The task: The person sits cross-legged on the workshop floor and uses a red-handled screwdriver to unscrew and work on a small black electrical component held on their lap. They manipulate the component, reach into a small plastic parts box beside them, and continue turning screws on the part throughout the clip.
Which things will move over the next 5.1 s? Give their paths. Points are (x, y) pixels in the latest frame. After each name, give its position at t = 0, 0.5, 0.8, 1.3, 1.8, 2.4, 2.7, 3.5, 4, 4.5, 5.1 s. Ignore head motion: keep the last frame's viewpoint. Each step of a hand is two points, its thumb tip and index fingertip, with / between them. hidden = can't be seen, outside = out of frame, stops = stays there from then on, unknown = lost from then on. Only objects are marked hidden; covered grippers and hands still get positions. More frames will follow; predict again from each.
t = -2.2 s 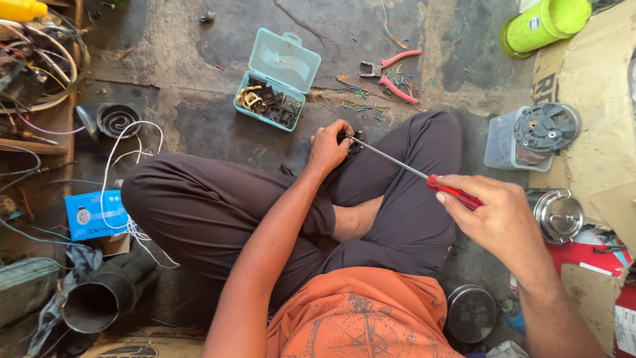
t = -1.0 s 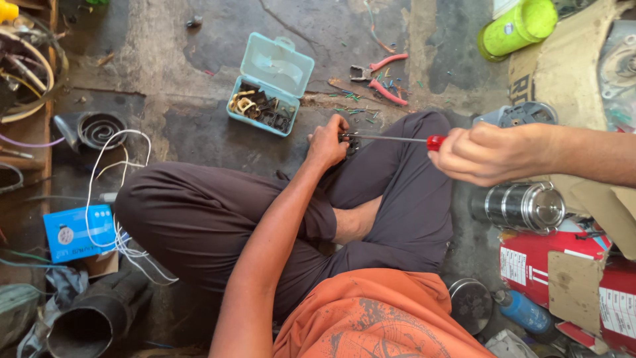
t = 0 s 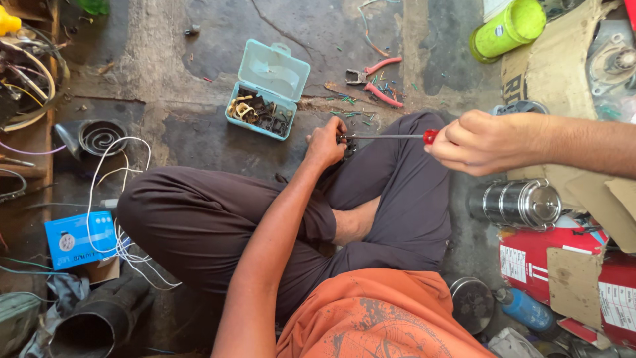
red-handled screwdriver: (405, 136) (415, 136) (405, 135) (416, 131) (402, 135) (409, 134) (403, 134) (403, 137) (421, 136) (499, 108) (460, 116)
small black electrical component: (346, 143) (348, 143) (346, 142) (349, 141) (347, 141) (347, 141) (348, 141) (347, 142) (347, 145) (385, 134) (401, 147)
left hand: (343, 145)/(342, 130) (345, 143)/(343, 128) (344, 145)/(342, 128) (345, 144)/(345, 128) (344, 143)/(343, 128) (345, 145)/(344, 128) (346, 148)/(345, 128) (345, 148)/(345, 128) (344, 146)/(331, 123) (381, 151)/(378, 121) (390, 172)/(395, 122)
right hand: (462, 148)/(432, 141) (451, 132)/(453, 137) (455, 153)/(441, 140) (453, 135)/(449, 130) (452, 157)/(434, 146) (452, 148)/(443, 129) (458, 141)/(440, 137) (467, 152)/(444, 145) (459, 151)/(460, 131) (482, 167)/(473, 155) (448, 177)/(444, 165)

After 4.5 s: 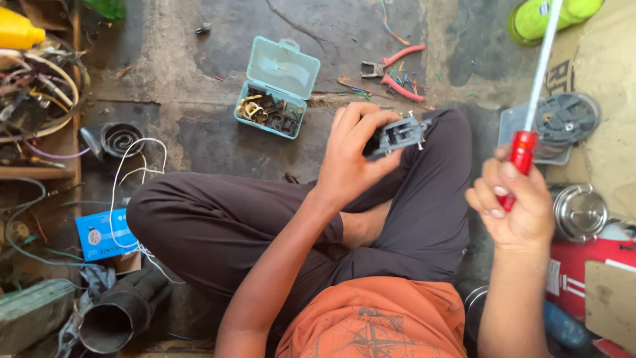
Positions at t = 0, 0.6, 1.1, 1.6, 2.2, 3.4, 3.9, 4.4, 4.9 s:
red-handled screwdriver: (534, 104) (485, 114) (438, 116) (423, 168) (416, 182) (390, 192) (385, 189) (386, 201) (362, 178)
small black electrical component: (397, 135) (408, 154) (336, 100) (304, 96) (304, 97) (299, 104) (292, 102) (299, 104) (280, 91)
left hand: (393, 153)/(389, 121) (398, 178)/(400, 128) (349, 108)/(331, 88) (331, 85)/(294, 90) (333, 85)/(296, 89) (316, 96)/(292, 96) (309, 89)/(286, 98) (316, 95)/(294, 103) (295, 81)/(276, 89)
right hand: (509, 171)/(500, 156) (466, 183)/(464, 168) (462, 182)/(443, 175) (458, 227)/(465, 191) (456, 239)/(459, 203) (427, 237)/(428, 207) (429, 243)/(424, 222) (415, 251)/(409, 226) (398, 232)/(395, 208)

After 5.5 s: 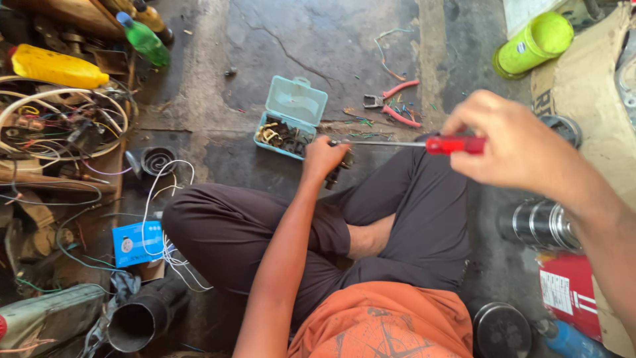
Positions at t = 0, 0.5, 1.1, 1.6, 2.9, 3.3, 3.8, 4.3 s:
red-handled screwdriver: (412, 144) (391, 149) (387, 135) (404, 137) (404, 141) (407, 142) (416, 140) (438, 129)
small black electrical component: (338, 164) (352, 173) (357, 170) (359, 171) (365, 172) (366, 170) (366, 171) (348, 168)
left hand: (349, 141)/(332, 145) (361, 167)/(350, 148) (357, 159)/(352, 154) (365, 158)/(362, 152) (370, 159)/(368, 155) (371, 158)/(369, 155) (368, 160)/(366, 154) (354, 170)/(343, 150)
right hand: (458, 157)/(456, 134) (401, 147)/(410, 143) (410, 133)/(411, 116) (417, 130)/(441, 127) (446, 140)/(429, 133) (442, 146)/(431, 138) (436, 136)/(444, 123) (473, 135)/(476, 115)

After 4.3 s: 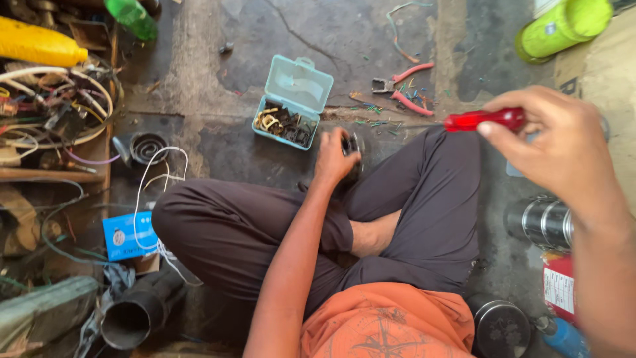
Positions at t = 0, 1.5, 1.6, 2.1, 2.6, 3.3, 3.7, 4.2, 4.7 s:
red-handled screwdriver: (452, 122) (381, 117) (382, 117) (388, 91) (402, 88) (425, 137) (412, 138) (412, 136) (407, 132)
small black electrical component: (351, 154) (254, 110) (240, 97) (326, 132) (350, 159) (355, 159) (357, 160) stops
left hand: (357, 156)/(346, 134) (235, 121)/(270, 120) (226, 111)/(244, 105) (320, 125)/(334, 124) (351, 151)/(332, 138) (360, 151)/(358, 139) (364, 154)/(363, 143) (365, 153)/(363, 142) (363, 152)/(358, 136)
right hand: (491, 131)/(496, 110) (414, 92)/(416, 88) (414, 93)/(419, 88) (400, 71)/(435, 60) (443, 36)/(477, 12) (450, 137)/(488, 115) (433, 133)/(468, 105) (428, 128)/(467, 102) (452, 108)/(432, 115)

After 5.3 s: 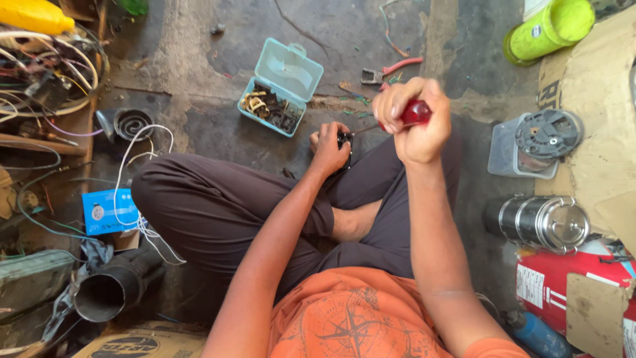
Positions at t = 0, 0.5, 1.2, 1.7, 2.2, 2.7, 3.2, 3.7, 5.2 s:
red-handled screwdriver: (394, 119) (391, 115) (378, 111) (378, 108) (378, 108) (380, 107) stops
left hand: (350, 142)/(346, 128) (337, 143)/(344, 131) stops
right hand: (442, 83)/(404, 109) (449, 80)/(405, 88) (426, 82)/(397, 88) (427, 77)/(399, 87) (434, 76)/(398, 84) (433, 74)/(393, 85) (451, 71)/(403, 80) (458, 73)/(415, 71) (445, 65)/(404, 77)

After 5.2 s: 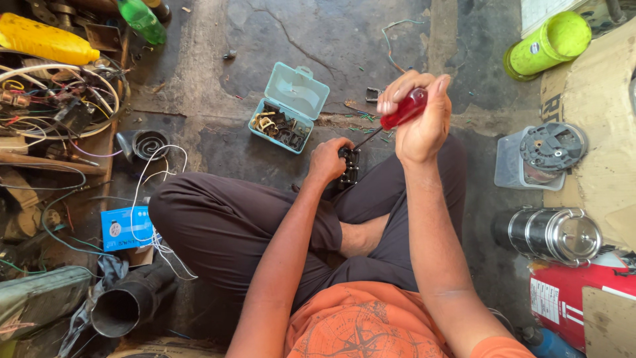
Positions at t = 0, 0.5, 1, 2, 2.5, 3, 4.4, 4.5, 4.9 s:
red-handled screwdriver: (389, 122) (390, 128) (388, 128) (399, 151) (394, 145) (384, 158) (386, 149) (379, 145) (369, 154)
left hand: (343, 160)/(350, 147) (343, 160)/(351, 146) (343, 160)/(351, 146) (343, 166)/(358, 160) (346, 165)/(355, 160) (344, 165)/(355, 159) (344, 165)/(350, 159) stops
right hand: (446, 83)/(408, 95) (458, 84)/(413, 93) (441, 92)/(416, 92) (478, 125)/(420, 140) (455, 119)/(418, 120) (410, 137)/(401, 155) (410, 130)/(396, 144) (405, 136)/(388, 136) (381, 145)/(369, 150)

